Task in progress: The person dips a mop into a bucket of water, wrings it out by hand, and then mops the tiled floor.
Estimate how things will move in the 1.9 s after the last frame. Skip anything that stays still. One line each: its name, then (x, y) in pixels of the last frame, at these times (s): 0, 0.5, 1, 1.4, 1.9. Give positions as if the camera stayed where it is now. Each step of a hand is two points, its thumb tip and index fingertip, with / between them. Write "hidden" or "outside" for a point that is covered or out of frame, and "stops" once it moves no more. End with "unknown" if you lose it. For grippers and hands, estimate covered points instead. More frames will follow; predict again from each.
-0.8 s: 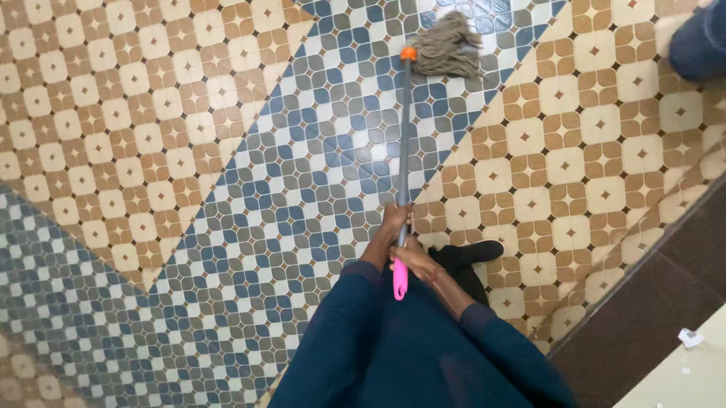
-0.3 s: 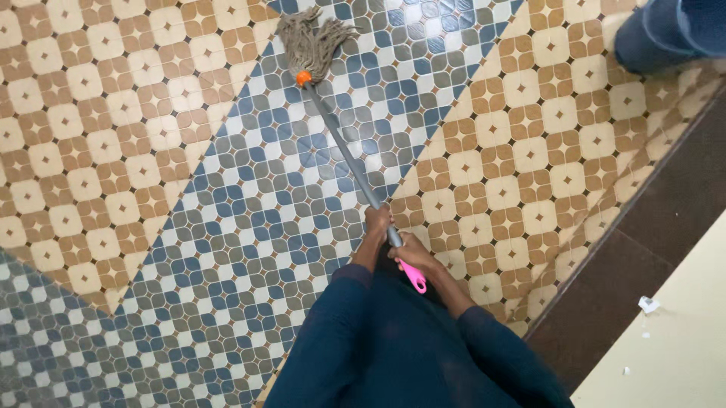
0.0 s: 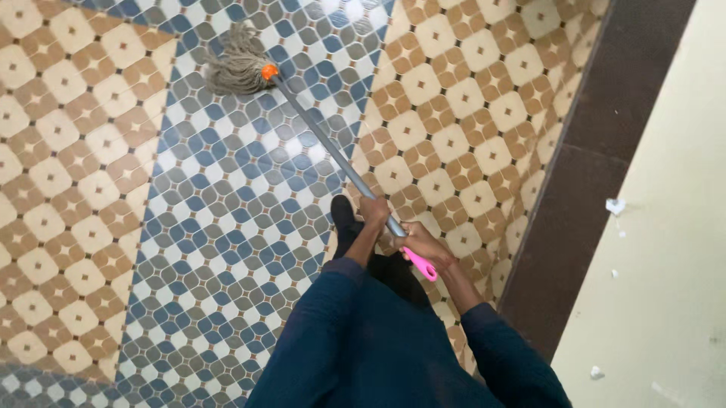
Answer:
string mop with grey handle and pink grip: (328, 145) (493, 217) (514, 248) (437, 224) (272, 230)
left hand: (383, 195)/(382, 203) (499, 287)/(481, 282) (484, 304)/(472, 302) (404, 281)/(400, 284) (292, 284)/(291, 286)
right hand: (393, 242)/(395, 241) (498, 339)/(496, 335) (453, 332)/(458, 329) (368, 303)/(366, 298) (267, 338)/(266, 335)

